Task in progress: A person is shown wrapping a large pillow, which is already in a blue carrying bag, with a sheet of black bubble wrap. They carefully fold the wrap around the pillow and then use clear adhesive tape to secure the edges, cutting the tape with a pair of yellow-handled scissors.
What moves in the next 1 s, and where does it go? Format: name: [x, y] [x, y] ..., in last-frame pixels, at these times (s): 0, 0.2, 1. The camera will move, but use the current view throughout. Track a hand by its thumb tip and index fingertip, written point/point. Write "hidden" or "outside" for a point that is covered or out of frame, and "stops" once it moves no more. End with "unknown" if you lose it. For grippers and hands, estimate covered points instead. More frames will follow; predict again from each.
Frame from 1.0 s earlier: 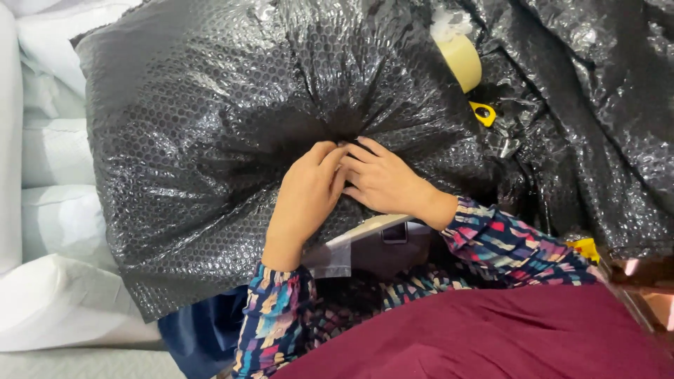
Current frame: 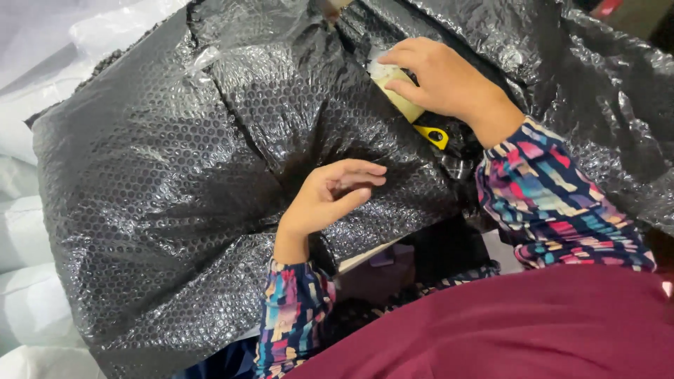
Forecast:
left hand: [371, 191]/[382, 171] [382, 119]/[395, 106] [381, 75]/[390, 53]
right hand: [391, 83]/[380, 62] [388, 80]/[385, 78] [404, 51]/[399, 56]

